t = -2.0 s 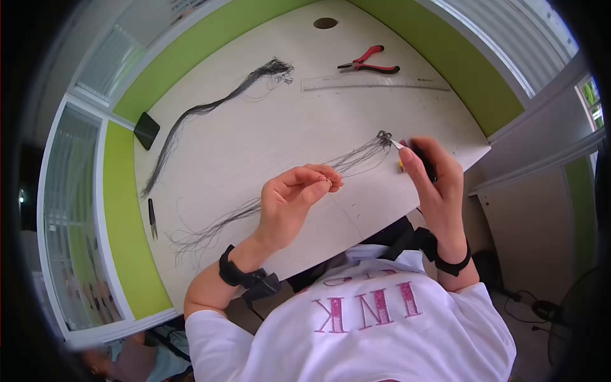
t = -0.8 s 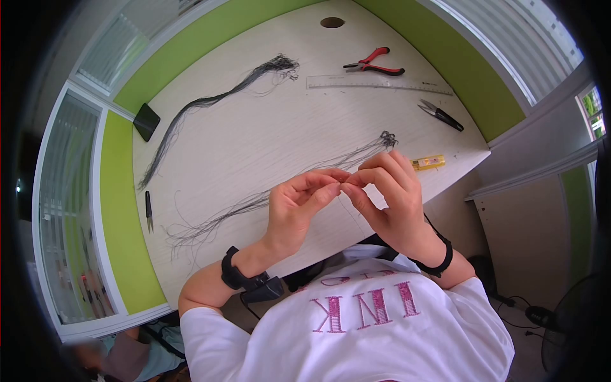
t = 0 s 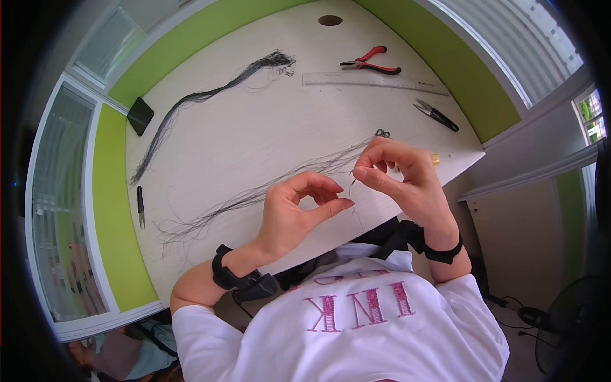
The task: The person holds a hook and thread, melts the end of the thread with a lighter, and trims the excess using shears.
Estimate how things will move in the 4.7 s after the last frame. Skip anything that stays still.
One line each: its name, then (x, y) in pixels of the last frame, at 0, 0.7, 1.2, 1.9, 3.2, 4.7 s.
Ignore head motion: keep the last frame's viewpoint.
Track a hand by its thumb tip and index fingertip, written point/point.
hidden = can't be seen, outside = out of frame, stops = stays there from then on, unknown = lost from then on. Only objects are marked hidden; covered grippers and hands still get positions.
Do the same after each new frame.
fishing hook with black thread: (353, 178) (338, 195) (338, 192) (341, 195) (342, 189) (340, 197)
left hand: (339, 201)/(340, 188) (335, 206)/(340, 197) (337, 201)/(342, 192) (331, 193)/(340, 193) (339, 206)/(340, 204) (337, 202)/(335, 198)
right hand: (360, 176)/(363, 174) (347, 196)/(350, 191) (347, 190)/(348, 186) (348, 192)/(351, 190) (347, 183)/(352, 181) (349, 194)/(343, 185)

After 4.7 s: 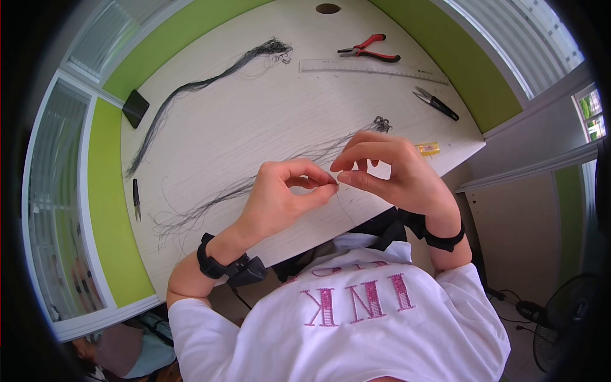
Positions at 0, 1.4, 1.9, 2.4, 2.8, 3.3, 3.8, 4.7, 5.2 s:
yellow lighter: (427, 150) (413, 149) (417, 160) (363, 163) (360, 167) (349, 177) (366, 162) (362, 183) (378, 165)
fishing hook with black thread: (337, 184) (319, 163) (319, 162) (318, 166) (316, 165) (319, 170) (323, 171) (328, 175) (329, 174)
left hand: (335, 190)/(333, 186) (320, 172)/(320, 169) (321, 173)/(320, 173) (319, 175)/(319, 169) (318, 174)/(318, 173) (320, 177)/(320, 176) (322, 180)/(324, 177) (325, 181)/(327, 178) (324, 186)/(328, 185)
right hand: (347, 182)/(341, 172) (393, 153)/(398, 147) (418, 163)/(407, 151) (370, 144)/(347, 165) (360, 140)/(364, 182) (347, 153)/(348, 188) (357, 161)/(343, 175) (345, 183)/(341, 170) (366, 165)/(365, 148)

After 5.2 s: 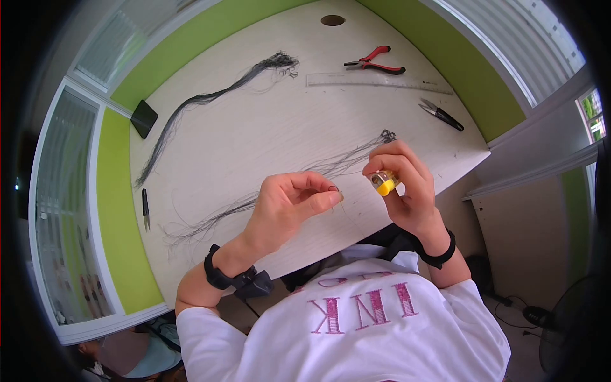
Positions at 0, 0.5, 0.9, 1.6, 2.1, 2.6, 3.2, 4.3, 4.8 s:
yellow lighter: (385, 182) (363, 214) (373, 208) (367, 198) (365, 193) (380, 178) (374, 214) (371, 197) (367, 209)
fishing hook with black thread: (337, 190) (339, 193) (340, 202) (342, 197) (343, 199) (339, 194) (343, 204) (342, 193) (339, 198)
left hand: (333, 202)/(337, 200) (332, 201)/(341, 196) (339, 209)/(346, 208) (336, 205)/(332, 202) (332, 210)/(330, 205) (335, 206)/(335, 201) (335, 217)/(347, 208) (333, 198)/(335, 192) (333, 197)/(335, 197)
right hand: (373, 180)/(372, 164) (352, 198)/(354, 187) (362, 198)/(362, 182) (358, 207)/(351, 190) (357, 207)/(349, 193) (370, 187)/(362, 168) (365, 202)/(348, 202) (361, 202)/(353, 187) (359, 202)/(354, 192)

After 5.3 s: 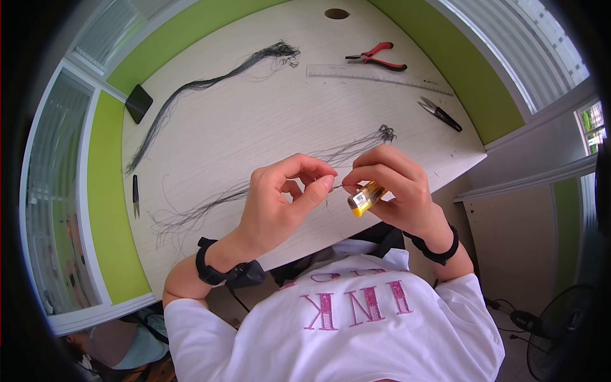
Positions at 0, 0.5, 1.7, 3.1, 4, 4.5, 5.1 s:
yellow lighter: (366, 198) (369, 198) (395, 169) (418, 117) (423, 124) (421, 125) (403, 99)
fishing hook with black thread: (335, 188) (345, 187) (362, 169) (398, 129) hidden hidden hidden
fishing hook with black thread: hidden hidden hidden hidden (295, 64) (297, 65) (333, 76)
left hand: (331, 183)/(333, 180) (333, 193)/(333, 187) (344, 204)/(345, 201) (168, 206)/(167, 207) (289, 66)/(290, 64) (294, 67)/(290, 64) (327, 76)/(327, 71)
right hand: (357, 194)/(356, 181) (358, 193)/(357, 180) (375, 178)/(372, 166) (402, 123)/(404, 130) (408, 123)/(417, 134) (409, 125)/(416, 132) (379, 98)/(379, 97)

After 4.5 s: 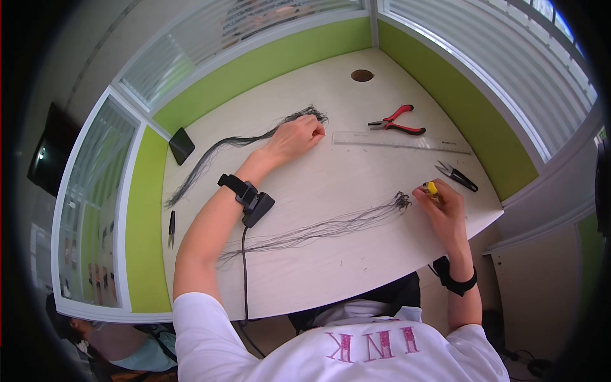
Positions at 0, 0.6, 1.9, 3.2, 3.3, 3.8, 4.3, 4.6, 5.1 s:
yellow lighter: (432, 191) (406, 175) (580, 168) (389, 215) (398, 218) (384, 224) (381, 225) stops
fishing hook with black thread: (323, 133) (346, 152) (286, 151) (362, 235) (358, 225) (356, 227) (354, 229) (357, 228) (358, 232)
left hand: (320, 135)/(317, 131) (340, 153)/(341, 148) (293, 151)/(290, 152) (350, 243)/(356, 241) (347, 236)/(353, 232) (346, 239)/(352, 231) (348, 236)/(352, 233) (351, 238)/(354, 228) (351, 242)/(358, 232)
right hand: (420, 192)/(428, 198) (383, 175)/(385, 172) (562, 167)/(554, 147) (369, 227)/(371, 222) (375, 224)/(377, 218) (363, 232)/(365, 225) (361, 231)/(363, 226) (365, 225)/(367, 225) (364, 231)/(362, 228)

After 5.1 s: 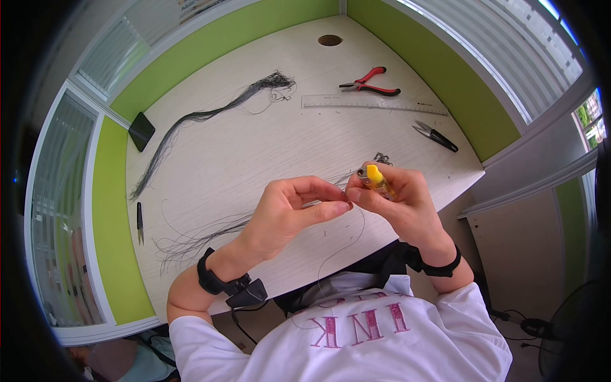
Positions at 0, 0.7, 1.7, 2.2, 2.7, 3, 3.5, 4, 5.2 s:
black thread shears: (435, 136) (435, 136) (436, 137) (427, 147) (350, 198) (350, 199) (347, 199) (348, 213) (364, 215)
yellow lighter: (376, 180) (373, 181) (432, 163) stops
fishing hook with black thread: (347, 196) (342, 195) (329, 185) (321, 179) (324, 182) (325, 183) (326, 186) (322, 194) (326, 196)
left hand: (340, 207)/(345, 196) (333, 201)/(337, 192) (327, 194)/(327, 188) (322, 192)/(319, 188) (322, 194)/(322, 190) (324, 195)/(323, 191) (325, 198)/(324, 193) (322, 207)/(311, 204) (326, 204)/(315, 204)
right hand: (354, 193)/(350, 191) (354, 194)/(350, 194) (442, 143)/(446, 127) (428, 158)/(423, 145) (356, 203)/(341, 217) (358, 202)/(340, 222) (355, 202)/(339, 221) (355, 208)/(345, 240) (359, 207)/(351, 242)

